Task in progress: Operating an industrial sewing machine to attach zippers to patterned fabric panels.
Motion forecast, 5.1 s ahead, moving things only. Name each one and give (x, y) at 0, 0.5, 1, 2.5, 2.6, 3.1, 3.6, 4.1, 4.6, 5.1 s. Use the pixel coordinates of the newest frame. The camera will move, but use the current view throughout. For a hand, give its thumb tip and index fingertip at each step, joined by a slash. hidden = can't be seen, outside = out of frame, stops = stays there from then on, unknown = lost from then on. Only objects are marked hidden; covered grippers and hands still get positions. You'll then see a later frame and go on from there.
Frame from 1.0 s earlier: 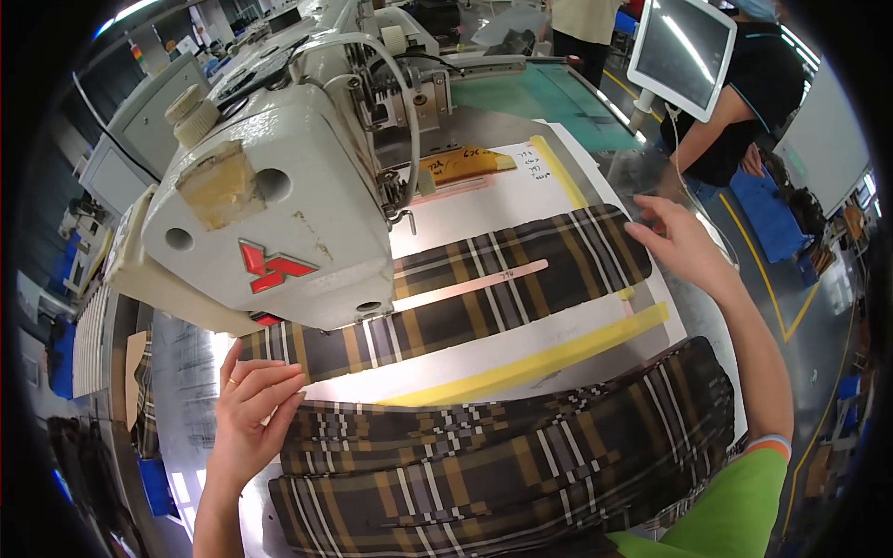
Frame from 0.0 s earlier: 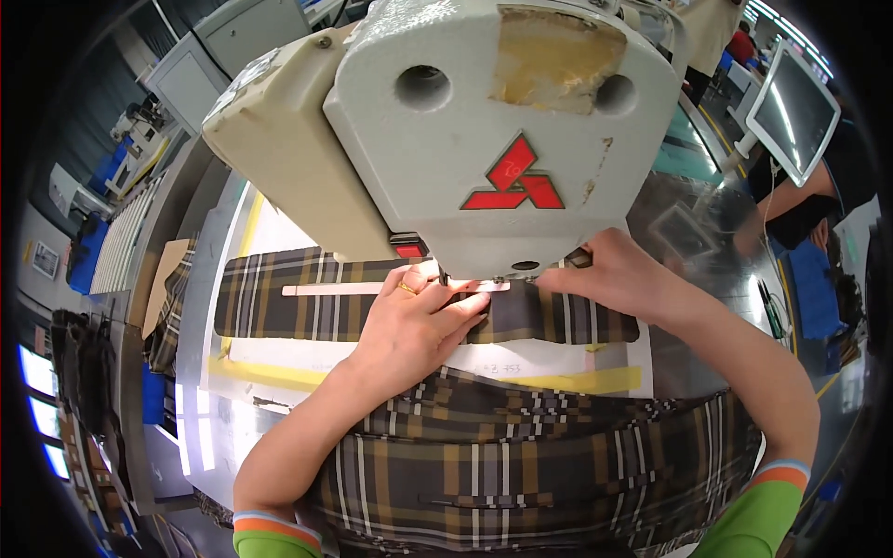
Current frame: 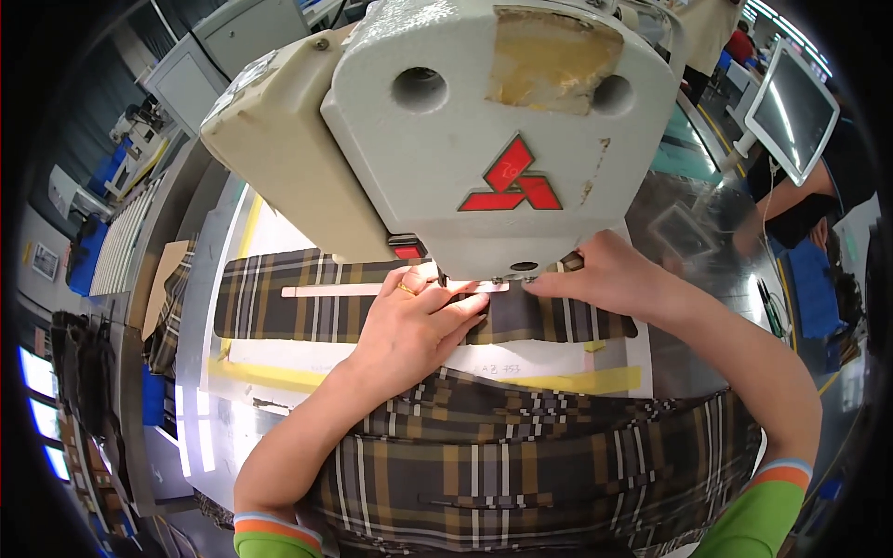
right hand: (539, 278)/(558, 268) (523, 277)/(547, 267) (525, 279)/(554, 282) (551, 320)/(526, 302) (549, 321)/(524, 303) (548, 322)/(522, 301) (554, 317)/(522, 298) (553, 322)/(526, 304) (565, 328)/(533, 310) (564, 325)/(527, 310)

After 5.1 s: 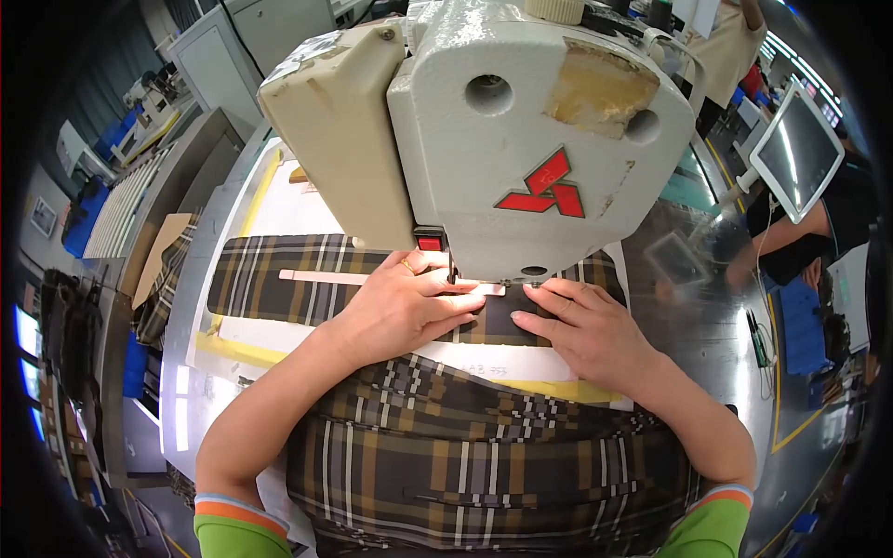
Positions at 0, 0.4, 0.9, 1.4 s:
long plaid fabric panel: (421, 293) (424, 284) (437, 288) (487, 293)
left hand: (460, 324)/(478, 304) (471, 310)/(483, 292) (348, 327)/(353, 296) (279, 322)/(293, 301)
right hand: (556, 334)/(523, 316) (560, 322)/(531, 300) (652, 294)/(653, 266) (670, 308)/(683, 268)

